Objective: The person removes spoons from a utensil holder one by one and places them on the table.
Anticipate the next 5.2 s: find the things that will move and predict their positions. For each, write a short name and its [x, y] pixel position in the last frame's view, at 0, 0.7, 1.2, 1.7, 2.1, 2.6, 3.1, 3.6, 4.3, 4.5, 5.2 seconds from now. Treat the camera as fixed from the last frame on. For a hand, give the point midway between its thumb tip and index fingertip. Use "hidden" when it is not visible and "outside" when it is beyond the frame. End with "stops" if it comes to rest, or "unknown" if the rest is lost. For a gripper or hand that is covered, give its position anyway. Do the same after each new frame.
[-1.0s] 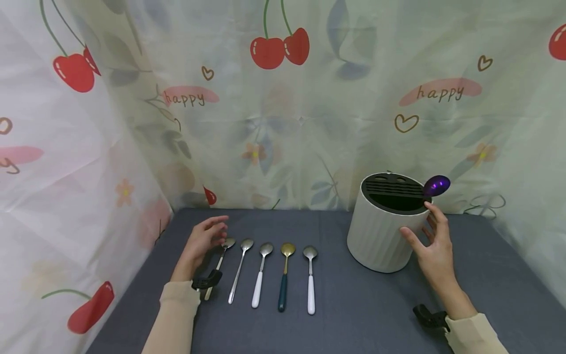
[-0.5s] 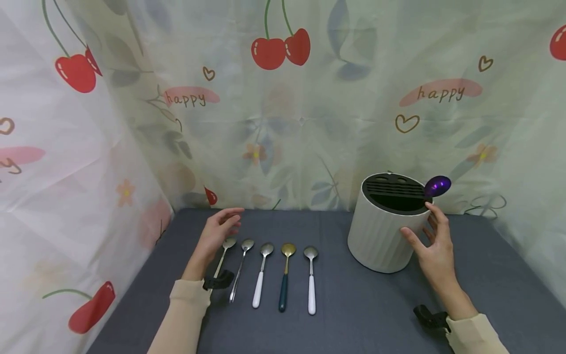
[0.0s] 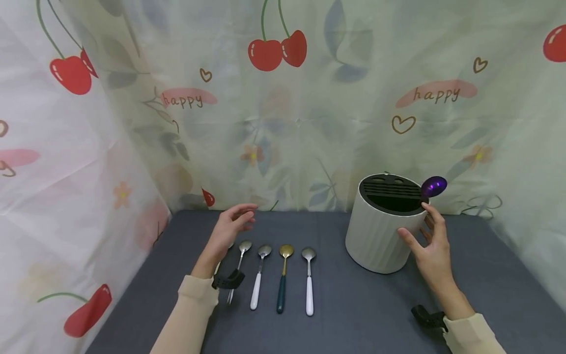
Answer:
purple metal spoon: [432, 188] [432, 188] [432, 188] [432, 188] [432, 188] [432, 188] [432, 188] [435, 186] [429, 186] [427, 185] [404, 180]
left hand: [257, 208] [290, 190] [312, 184] [345, 180] [364, 177] [394, 168] [422, 174] [430, 179] [426, 185] [422, 181] [402, 172]

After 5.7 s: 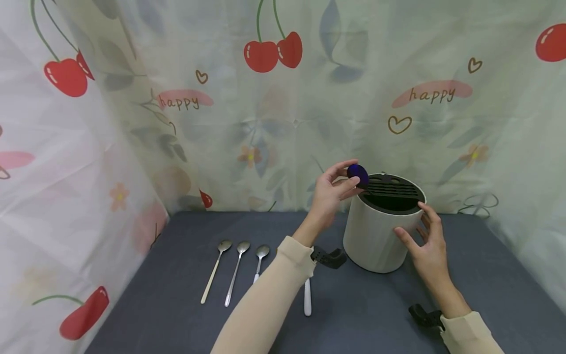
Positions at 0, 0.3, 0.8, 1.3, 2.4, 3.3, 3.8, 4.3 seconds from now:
purple metal spoon: [361, 180] [345, 180] [335, 185] [311, 183] [244, 190] [211, 195] [202, 209] [204, 223]
left hand: [356, 170] [339, 172] [326, 177] [300, 175] [236, 177] [212, 179] [205, 196] [205, 212]

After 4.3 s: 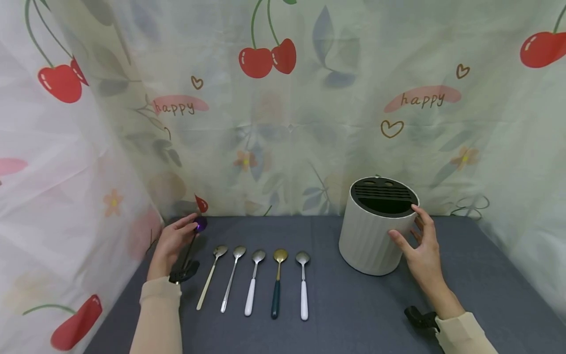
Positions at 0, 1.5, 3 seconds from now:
purple metal spoon: [199, 228] [204, 241] [204, 241]
left hand: [201, 217] [205, 238] [212, 216]

